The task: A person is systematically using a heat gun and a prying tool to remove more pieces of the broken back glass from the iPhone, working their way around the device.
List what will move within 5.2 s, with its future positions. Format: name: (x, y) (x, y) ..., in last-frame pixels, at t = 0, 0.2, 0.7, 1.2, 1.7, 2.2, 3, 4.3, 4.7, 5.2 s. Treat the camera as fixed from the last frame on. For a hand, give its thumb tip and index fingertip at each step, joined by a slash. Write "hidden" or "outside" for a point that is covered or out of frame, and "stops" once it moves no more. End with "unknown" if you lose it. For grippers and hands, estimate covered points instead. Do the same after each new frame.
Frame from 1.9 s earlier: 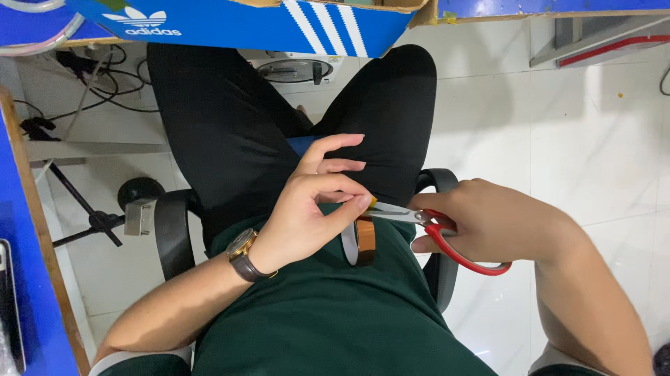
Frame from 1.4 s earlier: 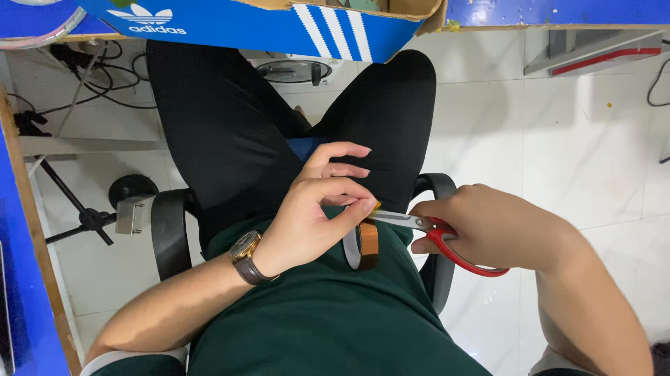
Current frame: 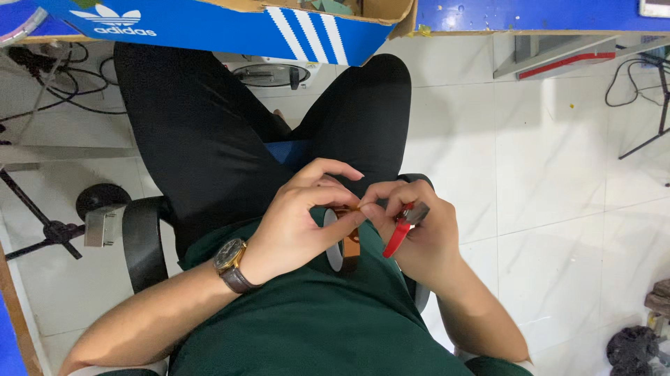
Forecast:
red-handled scissors: (406, 221) (407, 216) (463, 96) (412, 22) (416, 20) (506, 82) (414, 229) (410, 203) (397, 194) (390, 198)
roll of amber tape: (341, 242) (341, 243) (345, 237) (342, 234) (340, 233) (340, 231) (354, 225) (350, 226) (351, 225) (348, 240)
small piece of amber tape: (356, 207) (357, 207) (406, 112) hidden hidden hidden (436, 31) stops
left hand: (367, 217)/(361, 221) (365, 220)/(359, 224) (368, 225)/(362, 230) (359, 220)/(359, 221) (359, 218)/(358, 219) (361, 240)/(359, 175) (367, 262)/(350, 169) (367, 260)/(370, 202) (364, 253)/(377, 207) (368, 215)/(374, 218)
right hand: (368, 212)/(396, 218) (370, 210)/(395, 214) (417, 113)/(444, 102) (411, 41)/(410, 22) (420, 36)/(419, 19) (471, 97)/(487, 48) (374, 240)/(373, 212) (381, 212)/(386, 192) (378, 205)/(384, 183) (386, 213)/(373, 177)

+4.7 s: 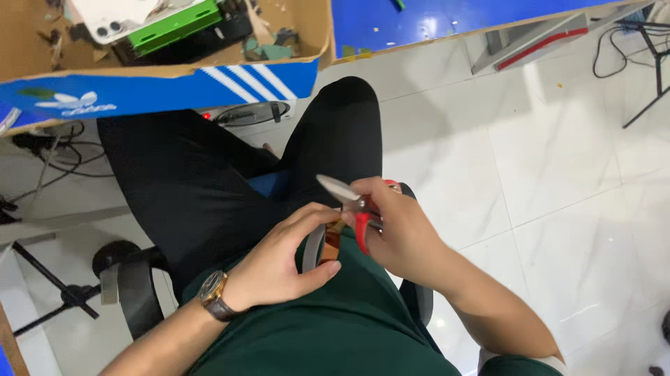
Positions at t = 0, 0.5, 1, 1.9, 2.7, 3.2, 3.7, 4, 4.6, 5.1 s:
red-handled scissors: (362, 209) (353, 214) (425, 264) (395, 265) (392, 265) (403, 284) (431, 248) (380, 254) (397, 249) (439, 46)
roll of amber tape: (322, 247) (320, 261) (318, 267) (320, 278) (322, 275) (331, 290) stops
small piece of amber tape: hidden hidden hidden hidden hidden (338, 273) (339, 268) (338, 261) (345, 248) (400, 71)
left hand: (339, 272)/(346, 224) (336, 234)/(344, 235) (331, 237)/(334, 246) (331, 255)/(335, 259) (332, 249)/(338, 255) (328, 269)/(340, 269) (333, 265)/(340, 268) (333, 263)/(334, 269) (333, 258)/(336, 268) (338, 266)/(337, 270)
right hand: (346, 223)/(347, 200) (353, 229)/(330, 197) (444, 278)/(398, 247) (397, 325)/(362, 248) (389, 290)/(367, 248) (418, 299)/(380, 264) (385, 276)/(394, 235) (337, 275)/(348, 242) (353, 253)/(367, 231) (404, 75)/(421, 49)

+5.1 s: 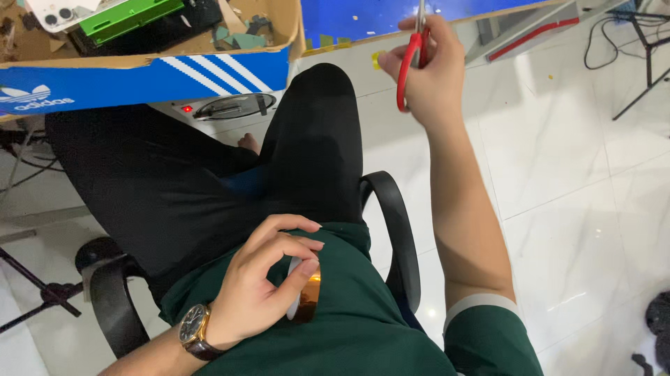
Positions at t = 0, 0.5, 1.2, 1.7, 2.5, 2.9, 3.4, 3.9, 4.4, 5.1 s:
red-handled scissors: (420, 33) (385, 11) (390, 3) (414, 35) (354, 222) (330, 214) (343, 207) (366, 199) (337, 220) (354, 213)
roll of amber tape: (306, 291) (299, 282) (291, 288) (299, 276) (291, 240) (288, 237) (291, 234) (288, 233) (284, 236) (298, 256)
small piece of amber tape: (378, 60) (357, 43) (362, 41) (350, 39) stops
left hand: (313, 265)/(313, 269) (313, 259)/(310, 263) (301, 264)/(304, 267) (319, 293)/(326, 246) (315, 279)/(282, 191) (313, 277)/(294, 199) (315, 277)/(288, 186) (313, 273)/(277, 182) (309, 269)/(295, 197) (318, 286)/(322, 227)
right hand: (384, 64)/(401, 36) (357, 42)/(373, 8) (368, 42)/(394, 25) (388, 56)/(393, 39) (319, 235)/(327, 213) (339, 227)/(297, 198) (327, 226)/(309, 186) (328, 234)/(336, 189) (314, 222)/(333, 224) (325, 225)/(339, 212)

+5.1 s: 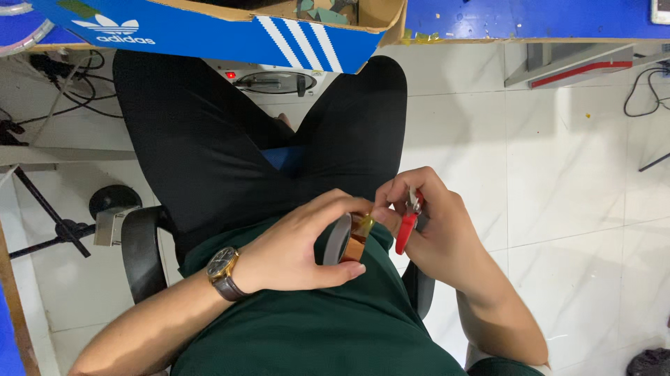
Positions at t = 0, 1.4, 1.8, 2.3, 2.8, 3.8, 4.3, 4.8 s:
red-handled scissors: (411, 211) (422, 276) (414, 276) (484, 242) (413, 231) (492, 94) (490, 8) (507, 11)
roll of amber tape: (347, 241) (348, 271) (346, 270) (344, 273) (344, 268) (342, 265) (340, 257) (332, 258)
small piece of amber tape: hidden hidden (363, 261) (362, 241) (365, 241) (441, 101) (454, 35) (451, 36)
left hand: (362, 274)/(376, 218) (365, 252)/(358, 263) (364, 252)/(355, 259) (361, 248)/(356, 251) (356, 248)/(349, 248) (362, 250)/(357, 251) (361, 246)/(357, 246) (357, 251)/(354, 248)
right hand: (378, 217)/(398, 207) (415, 323)/(428, 286) (400, 311)/(432, 291) (431, 266)/(464, 260) (365, 249)/(398, 243) (444, 105)/(477, 100) (457, 45)/(486, 33) (478, 43)/(511, 39)

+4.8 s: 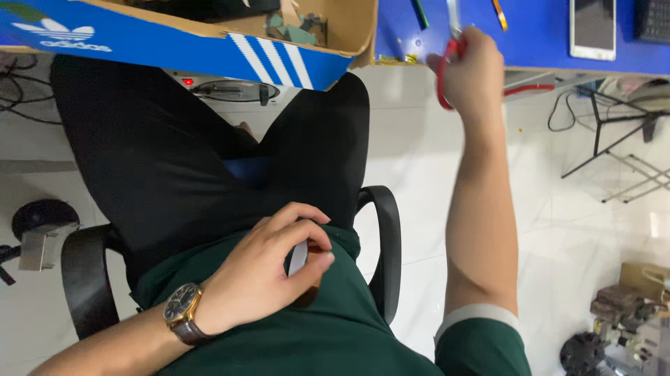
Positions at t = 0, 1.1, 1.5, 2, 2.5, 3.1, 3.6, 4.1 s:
red-handled scissors: (455, 42) (351, 247) (355, 250) (359, 248) (383, 235) (387, 241) (386, 268) (442, 244)
roll of amber tape: (304, 272) (309, 264) (310, 267) (310, 261) (323, 257) (322, 281) (328, 273) (318, 277)
left hand: (328, 264)/(324, 260) (331, 306)/(331, 237) (332, 303)/(333, 229) (335, 297)/(331, 224) (341, 294)/(336, 227) (342, 289)/(340, 263) (349, 276)/(352, 275) (335, 273)/(334, 278)
right hand: (432, 68)/(459, 66) (345, 258)/(339, 243) (344, 259)/(339, 239) (349, 251)/(340, 237) (357, 245)/(376, 239) (355, 246)/(375, 242) (362, 269)/(360, 259) (410, 278)/(408, 215)

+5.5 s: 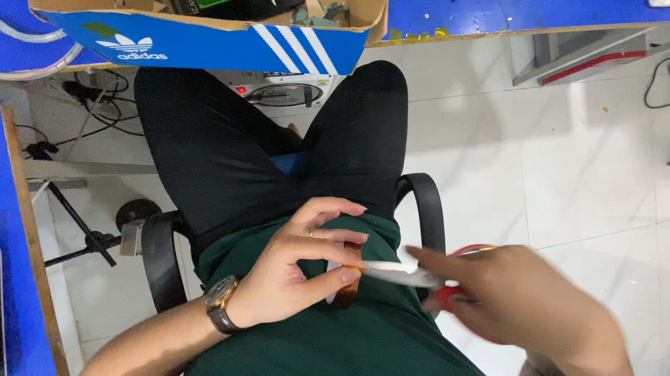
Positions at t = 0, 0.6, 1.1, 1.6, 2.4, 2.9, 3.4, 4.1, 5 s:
red-handled scissors: (434, 280) (412, 257) (416, 243) (455, 168) (503, 23) (496, 15) (518, 84) (410, 252) (388, 226)
roll of amber tape: (344, 276) (338, 272) (337, 263) (337, 255) (344, 211) (345, 210) (340, 231) (330, 223) (334, 228)
small piece of amber tape: (357, 267) (359, 254) (360, 246) (399, 188) (459, 40) (462, 48) (455, 32) stops
left hand: (355, 276)/(365, 270) (362, 265)/(361, 268) (365, 263)/(364, 259) (358, 253)/(358, 253) (361, 209)/(359, 211) (363, 209)/(362, 212) (359, 257)/(366, 211) (361, 261)/(321, 166) (359, 268)/(341, 175)
right hand: (436, 309)/(411, 259) (371, 266)/(381, 246) (375, 252)/(390, 229) (410, 188)/(423, 163) (466, 45)/(485, 12) (458, 51)/(497, 27) (488, 109)/(489, 82) (364, 254)/(382, 238) (382, 238)/(360, 221)

